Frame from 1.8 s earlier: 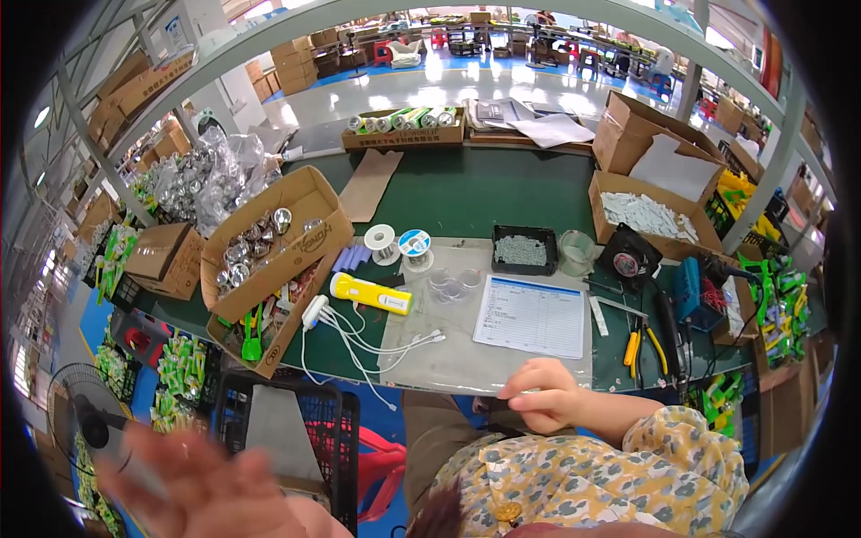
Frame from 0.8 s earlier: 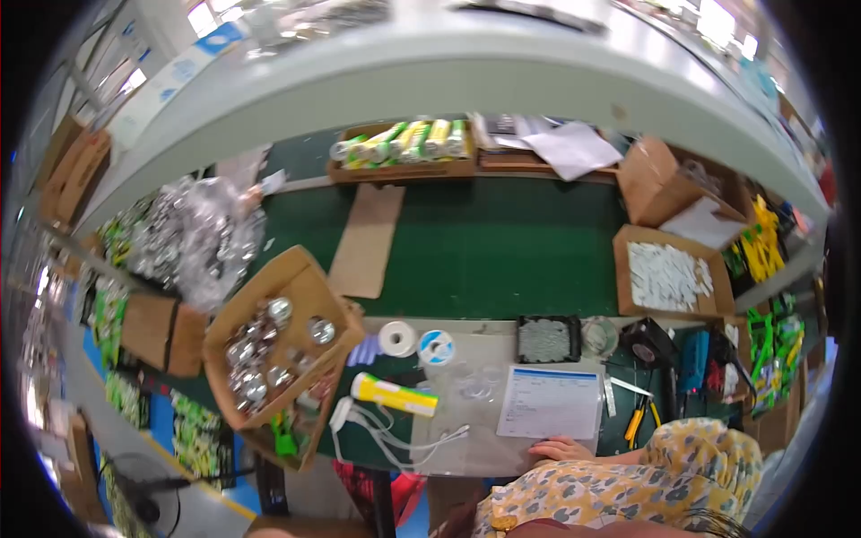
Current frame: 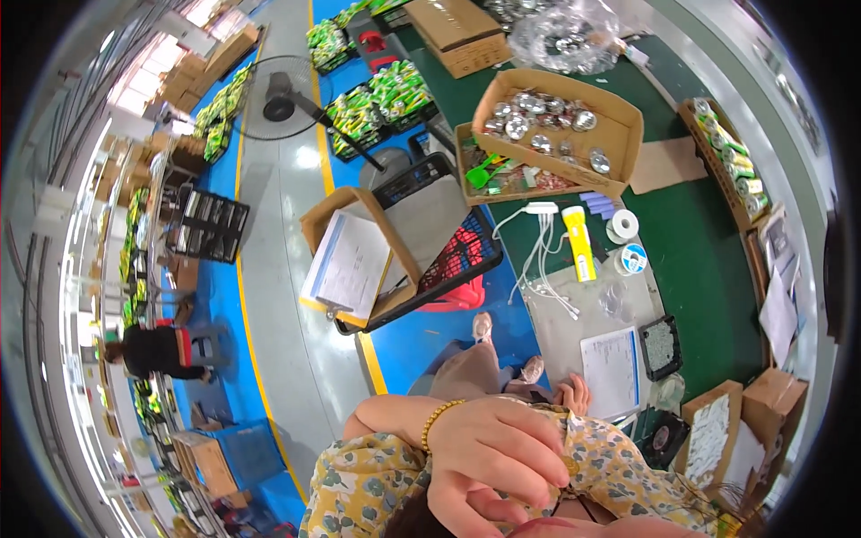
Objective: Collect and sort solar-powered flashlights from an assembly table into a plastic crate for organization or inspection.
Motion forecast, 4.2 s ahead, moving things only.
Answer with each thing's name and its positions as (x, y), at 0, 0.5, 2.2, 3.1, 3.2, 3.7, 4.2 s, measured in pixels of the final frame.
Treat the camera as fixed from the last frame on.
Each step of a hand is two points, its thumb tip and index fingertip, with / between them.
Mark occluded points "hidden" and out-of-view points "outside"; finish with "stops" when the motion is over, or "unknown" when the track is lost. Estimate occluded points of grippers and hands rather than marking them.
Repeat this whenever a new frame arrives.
open cardboard box with clipboard and papers: (358, 260) (358, 260) (347, 247) (235, 297) (227, 302) (201, 286) (172, 268)
left hand: (515, 522)/outside (337, 317)/(316, 319) (411, 452)/(410, 450) (331, 451)/(331, 449) (329, 453)/(330, 452) (256, 427)/(256, 428) (224, 385)/(224, 387)
right hand: (563, 392)/(563, 387) (547, 348)/(543, 338) (416, 268)/(419, 276) (290, 295)/(296, 305) (277, 297)/(283, 309) (238, 287)/(242, 295) (203, 268)/(206, 275)

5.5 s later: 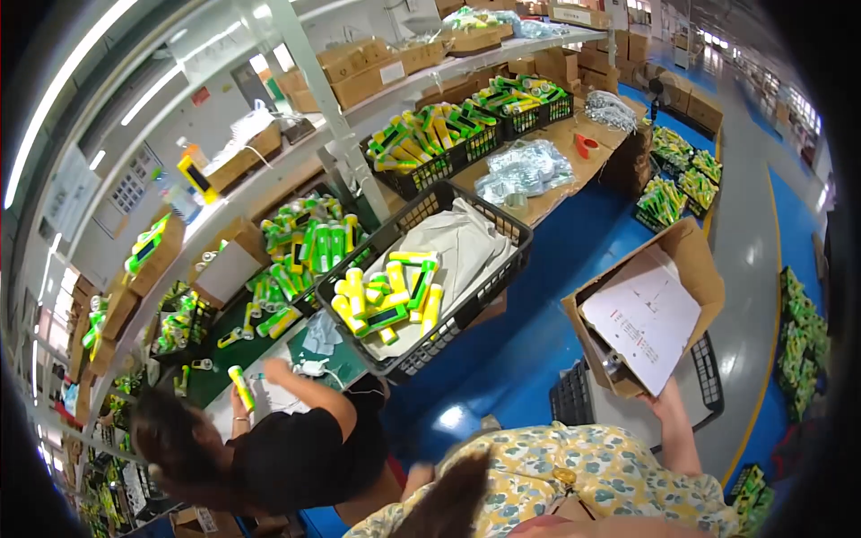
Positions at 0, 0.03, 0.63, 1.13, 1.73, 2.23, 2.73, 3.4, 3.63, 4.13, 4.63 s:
open cardboard box with clipboard and papers: (643, 309) (646, 305) (555, 142) (506, 135) stops
yellow and green solar flashlight: (355, 292) (355, 292) (355, 292) (355, 292) (355, 292) (370, 273) (407, 273) (422, 265) (426, 264) (422, 273) (422, 273)
yellow and green solar flashlight: (421, 286) (421, 286) (421, 286) (421, 286) (428, 275) (448, 251) (458, 267) (445, 245) (445, 252) (462, 260) (456, 261)
left hand: (442, 438)/(440, 436) (446, 430)/(444, 429) (448, 258)/(450, 254) (466, 145)/(467, 138) (415, 224)/(409, 218) (383, 287)/(364, 287) (427, 275)/(407, 277) (435, 269)/(418, 259) (437, 271)/(419, 260) (433, 282)/(415, 275) (429, 283)/(411, 275)
right hand: (660, 363)/(647, 363) (658, 356)/(646, 356) (569, 166)/(560, 176) (516, 141)/(516, 153) (446, 266)/(431, 262) (455, 238)/(444, 218) (452, 244)/(439, 262) (446, 231)/(435, 238) (450, 250)/(437, 242) (460, 260)/(437, 243) (455, 260)/(435, 241)

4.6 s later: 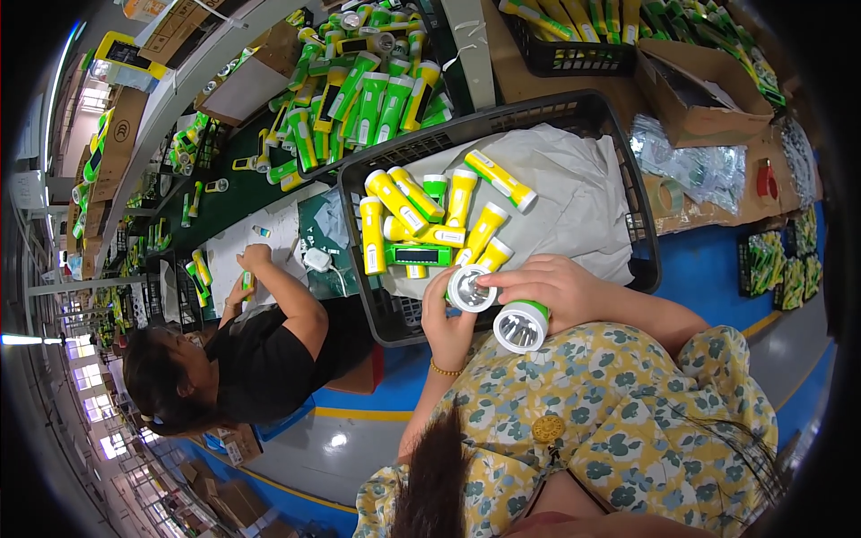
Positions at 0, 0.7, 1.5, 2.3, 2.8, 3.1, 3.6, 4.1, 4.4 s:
yellow and green solar flashlight: (525, 320) (529, 322) (565, 265) (563, 261) (554, 258) (542, 264) (530, 273) stops
left hand: (476, 294)/(455, 274) (480, 297)/(460, 275) (471, 299)/(446, 279) (439, 271)/(463, 260) (447, 259)/(472, 251) (444, 259)/(475, 251) (431, 269)/(476, 247) (434, 263)/(476, 242) (442, 263)/(481, 246)
right hand: (521, 333)/(511, 302) (522, 335)/(510, 299) (551, 269)/(536, 229) (565, 209)/(526, 220) (548, 218)/(527, 230) (542, 226)/(524, 232) (524, 260)/(519, 220) (517, 247)/(515, 227) (522, 239)/(507, 238)

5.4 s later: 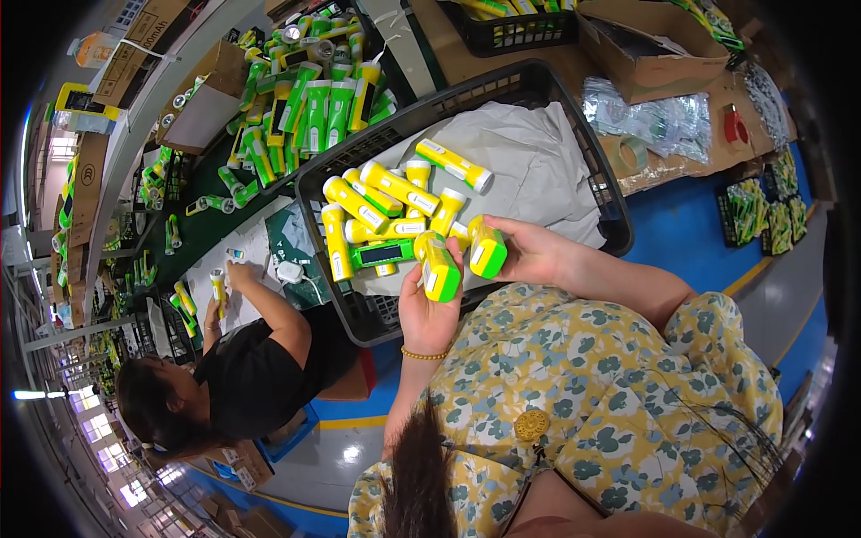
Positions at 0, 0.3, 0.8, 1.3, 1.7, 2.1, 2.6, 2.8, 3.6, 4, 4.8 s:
yellow and green solar flashlight: (437, 266) (424, 270) (430, 256) (434, 257) (436, 259) (435, 257) (435, 255) (434, 255) (420, 264) (426, 245) (432, 269)
yellow and green solar flashlight: (486, 247) (499, 242) (494, 230) (497, 230) (493, 226) (495, 222) (502, 212) (523, 208) (542, 213) stops
left hand: (413, 264)/(435, 241) (394, 259)/(432, 241) (419, 267)/(427, 236) (453, 279)/(413, 238) (452, 277)/(410, 238) (447, 272)/(417, 237) (442, 267)/(420, 236) (442, 268)/(418, 237) (400, 270)/(421, 231) (408, 282)/(401, 235) (452, 305)/(436, 243)
right hand: (488, 214)/(472, 228) (495, 225)/(466, 234) (503, 202)/(468, 226) (512, 196)/(474, 221) (508, 192)/(470, 211) (508, 189)/(471, 205) (513, 183)/(482, 196) (513, 212)/(514, 194) (473, 286)/(474, 272) (455, 284)/(436, 244) (471, 302)/(438, 299)

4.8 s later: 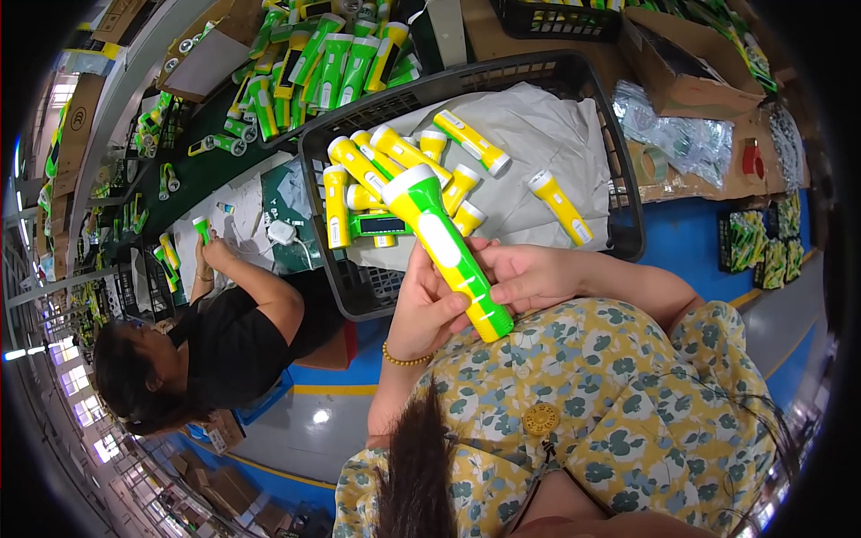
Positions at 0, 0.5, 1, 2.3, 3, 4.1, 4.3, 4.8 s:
yellow and green solar flashlight: (448, 252) (458, 245) (457, 253) (446, 238) (452, 277) (465, 199) (461, 202) (453, 212)
left hand: (469, 295)/(455, 223) (444, 247)/(464, 230) (456, 289)/(464, 244) (457, 302)/(388, 232) (463, 310)/(435, 270) (444, 290)/(433, 259) (446, 292)/(434, 263) (444, 304)/(432, 270)
right hand: (487, 294)/(448, 284) (482, 248)/(450, 266) (482, 264)/(453, 284) (467, 269)/(452, 294) (465, 254)/(470, 312) (470, 279)/(453, 267) (469, 281)/(452, 269) (467, 290)/(458, 274)

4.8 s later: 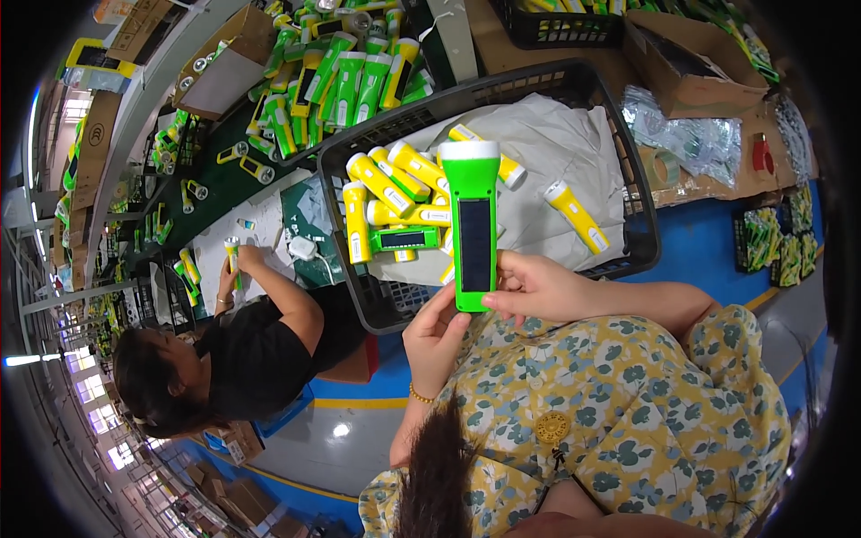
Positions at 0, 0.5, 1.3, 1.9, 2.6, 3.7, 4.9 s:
yellow and green solar flashlight: (472, 226) (463, 234) (438, 279) (290, 287) (294, 261) (238, 282) (238, 282)
yellow and green solar flashlight: (577, 218) (577, 218) (577, 218) (592, 214) (621, 213) (628, 204) (628, 204)
yellow and green solar flashlight: (381, 186) (381, 186) (381, 186) (381, 186) (381, 186) (381, 186) (462, 242)
left hand: (465, 315)/(453, 283) (465, 311)/(455, 280) (458, 294)/(435, 268) (316, 285)/(284, 282) (319, 267)/(303, 275) (387, 248)/(378, 241) (450, 244)/(472, 229)
right hand: (487, 301)/(478, 286) (486, 308)/(481, 286) (496, 250)/(493, 275) (593, 204)/(591, 169) (623, 197)/(631, 163) (468, 193)/(463, 156) (474, 262)/(461, 226)

